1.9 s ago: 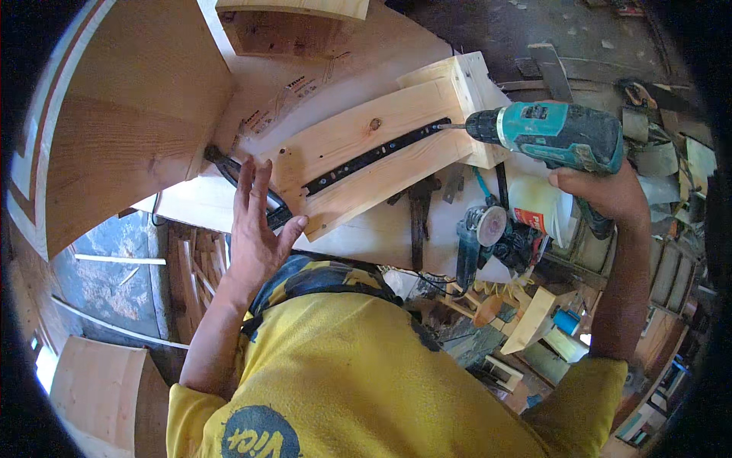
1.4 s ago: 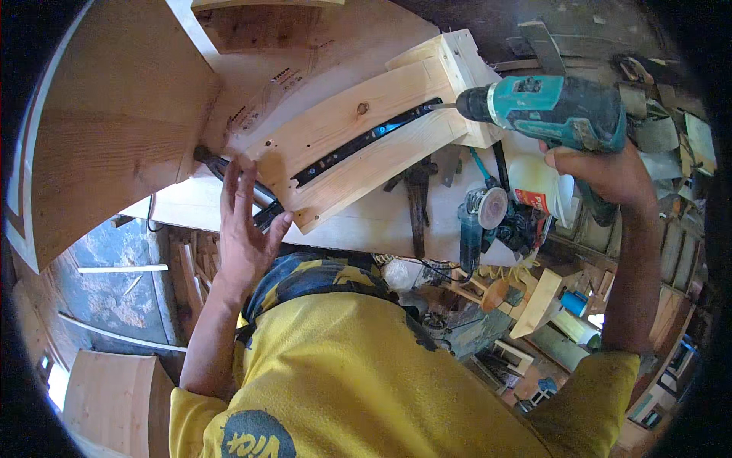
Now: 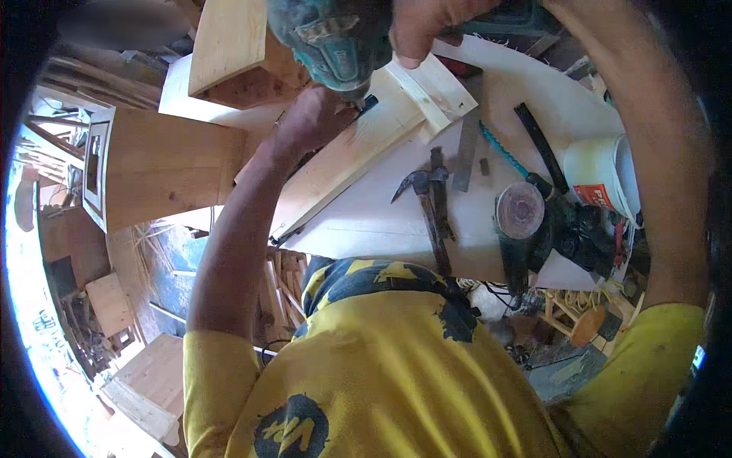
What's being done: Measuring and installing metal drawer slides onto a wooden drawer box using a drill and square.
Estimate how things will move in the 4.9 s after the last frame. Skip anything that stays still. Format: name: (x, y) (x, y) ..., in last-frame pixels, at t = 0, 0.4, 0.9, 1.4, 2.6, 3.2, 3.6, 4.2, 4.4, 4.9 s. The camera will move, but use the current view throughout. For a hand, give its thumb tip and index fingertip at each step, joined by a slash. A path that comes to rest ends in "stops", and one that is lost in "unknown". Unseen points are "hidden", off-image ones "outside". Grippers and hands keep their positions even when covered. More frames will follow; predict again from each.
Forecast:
teal cordless drill: (337, 37) (361, 37) (443, 8) (335, 161) (212, 195) (216, 193) (227, 161) (226, 160) (230, 162) (348, 102)
left hand: (356, 108)/(356, 98) (358, 108)/(363, 98) (333, 108)/(330, 97) (263, 231)/(260, 223) (278, 227)/(280, 202) (281, 200)/(282, 188) (277, 190)/(286, 183) (286, 172)/(288, 167) (286, 175)/(288, 167) (237, 210)/(241, 205)
right hand: (423, 68)/(406, 33) (418, 56)/(403, 33) (497, 56)/(482, 15) (347, 215)/(343, 161) (217, 235)/(212, 179) (225, 236)/(215, 174) (232, 222)/(242, 148) (259, 229)/(252, 168) (260, 233)/(254, 172) (357, 181)/(362, 130)

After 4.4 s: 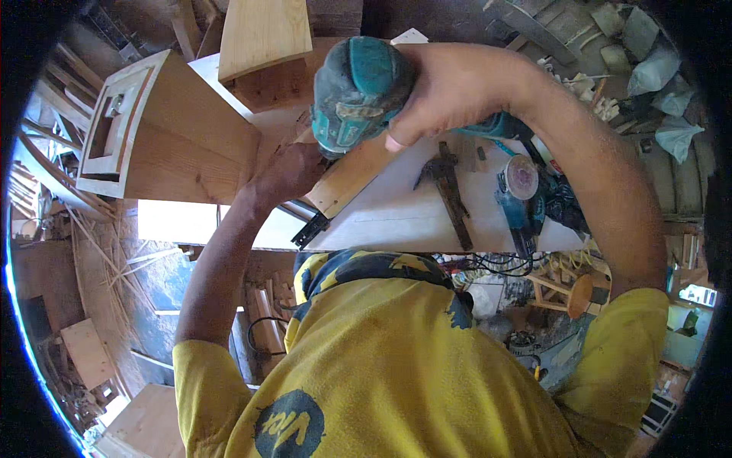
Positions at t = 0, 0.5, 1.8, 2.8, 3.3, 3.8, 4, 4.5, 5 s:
teal cordless drill: (361, 92) (444, 50) (397, 30) (406, 16) (412, 14) (448, 15) (484, 24) (537, 151) (495, 202)
narrow black drawer slide rail: (362, 133) (362, 133) (362, 133) (363, 131) (363, 131) (358, 116) (358, 113) (309, 122) (354, 111)
left hand: (326, 160)/(325, 155) (294, 182)/(297, 178) (319, 144)/(313, 160) (362, 147)/(344, 145) (362, 145)/(343, 146) (349, 142)/(329, 145) (341, 150)/(323, 154) (299, 163)/(280, 172) (330, 145)/(315, 139)
right hand: (397, 151)/(371, 110) (475, 110)/(464, 85) (454, 93)/(447, 76) (442, 68)/(432, 69) (457, 54)/(428, 54) (469, 58)/(427, 27) (517, 85)/(490, 50) (545, 193)/(531, 159) (496, 227)/(485, 207)

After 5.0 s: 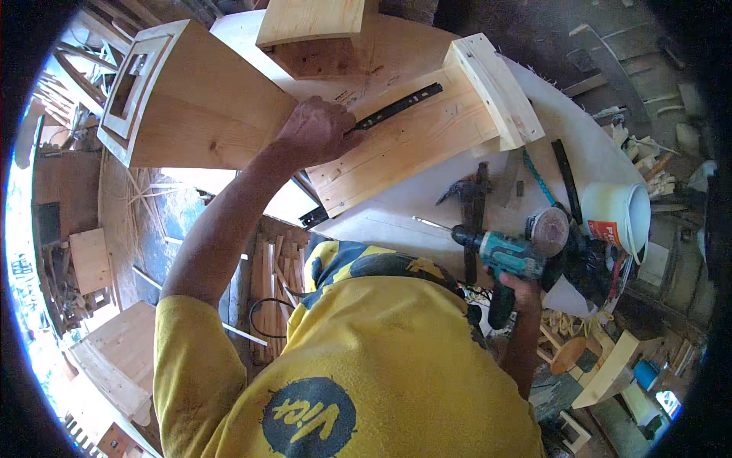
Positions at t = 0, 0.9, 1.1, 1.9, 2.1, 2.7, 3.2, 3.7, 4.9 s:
teal cordless drill: (509, 256) (484, 244) (483, 239) (488, 240) (479, 236) stops
narrow black drawer slide rail: (391, 110) (370, 128) stops
left hand: (357, 139)/(343, 129) (298, 144)/(300, 156) (289, 204)/(298, 208) (312, 222)/(319, 224) (317, 214)/(324, 221) (301, 222)/(311, 230) (293, 220)/(303, 229) (292, 216)/(302, 226) (320, 249)/(338, 223)
right hand: (503, 277)/(502, 250) (484, 256)/(477, 245) (483, 248)/(480, 239) (486, 254)/(501, 258) (483, 238)/(491, 234) (354, 178)/(345, 170) (357, 179)/(354, 174) (357, 178)/(352, 173) (325, 255)/(314, 237)

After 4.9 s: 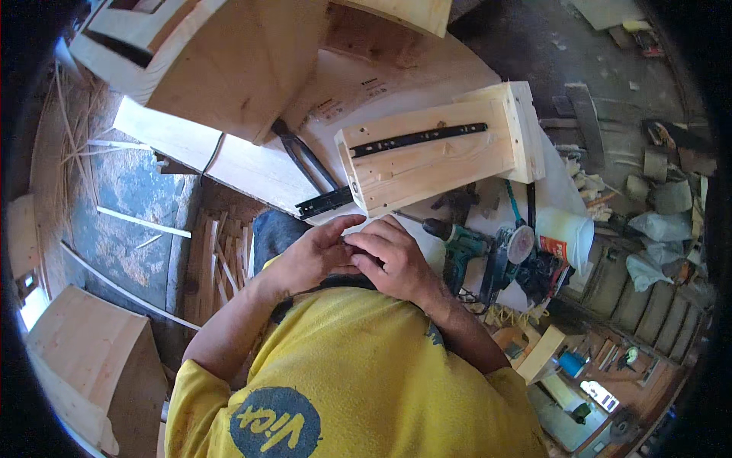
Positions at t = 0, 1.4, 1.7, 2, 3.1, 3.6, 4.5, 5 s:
left hand: (357, 250)/(365, 222) (428, 279)/(426, 248) (425, 274)/(426, 253) (422, 271)/(426, 256) (418, 254)/(421, 236) (420, 248)/(423, 227) (427, 253)/(423, 237) (361, 254)/(357, 245)
right hand: (359, 257)/(353, 239) (423, 281)/(428, 273) (426, 273)/(431, 266) (428, 270)/(431, 265) (428, 261)/(433, 258) (426, 253)/(432, 247) (451, 238)/(454, 234) (466, 229)/(466, 228)

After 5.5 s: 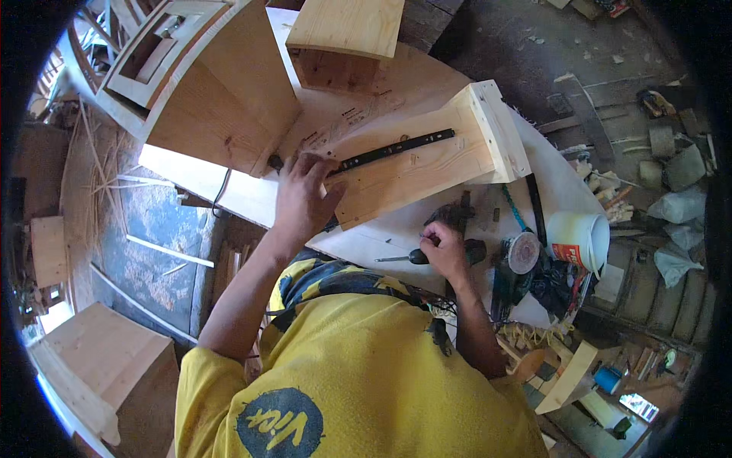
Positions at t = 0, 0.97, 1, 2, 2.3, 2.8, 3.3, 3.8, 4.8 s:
small pale wood shim: hidden hidden hidden hidden (466, 150) (467, 151) (457, 157) (417, 194) (393, 242)
left hand: (337, 185)/(334, 167) (343, 208)/(342, 194) (345, 206)/(344, 193) (354, 196)/(357, 190) (356, 196)/(361, 188) (356, 193)/(365, 185) (370, 188)/(370, 182) (411, 199)/(411, 193) (395, 252)/(392, 242)
right hand: (425, 238)/(427, 233) (407, 226)/(414, 220) (409, 225)/(416, 220) (424, 171)/(427, 165) (467, 152)/(472, 144) (469, 151)/(470, 142) (460, 156)/(463, 152) (430, 202)/(435, 196) (400, 247)/(399, 244)

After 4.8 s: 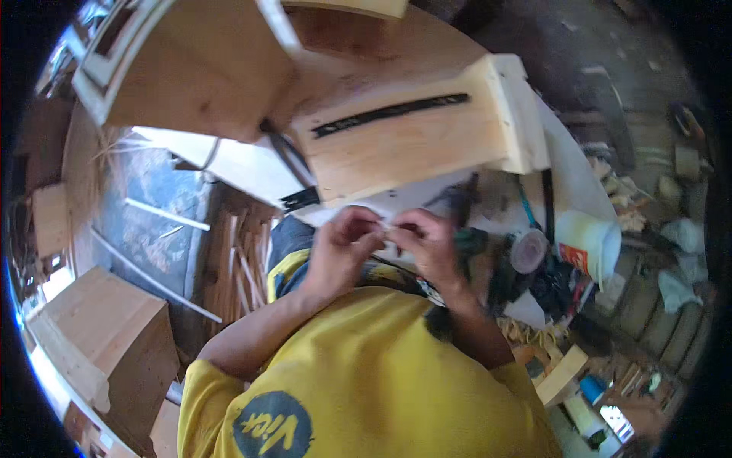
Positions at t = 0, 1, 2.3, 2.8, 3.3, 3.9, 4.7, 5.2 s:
small pale wood shim: (383, 226) (377, 252) (284, 253) (324, 270) (321, 303) (252, 317) (252, 338) (255, 321)
left hand: (384, 238)/(382, 226) (374, 259)/(379, 253) (283, 256)/(290, 255) (322, 278)/(322, 269) (321, 307)/(327, 299) (243, 330)/(248, 321) (246, 347)/(251, 336) (248, 325)/(256, 322)
right hand: (390, 232)/(391, 228) (510, 201)/(516, 194) (520, 197)/(525, 191) (331, 273)/(327, 262) (323, 301)/(322, 294) (257, 314)/(260, 308) (258, 341)/(260, 332) (258, 327)/(266, 323)

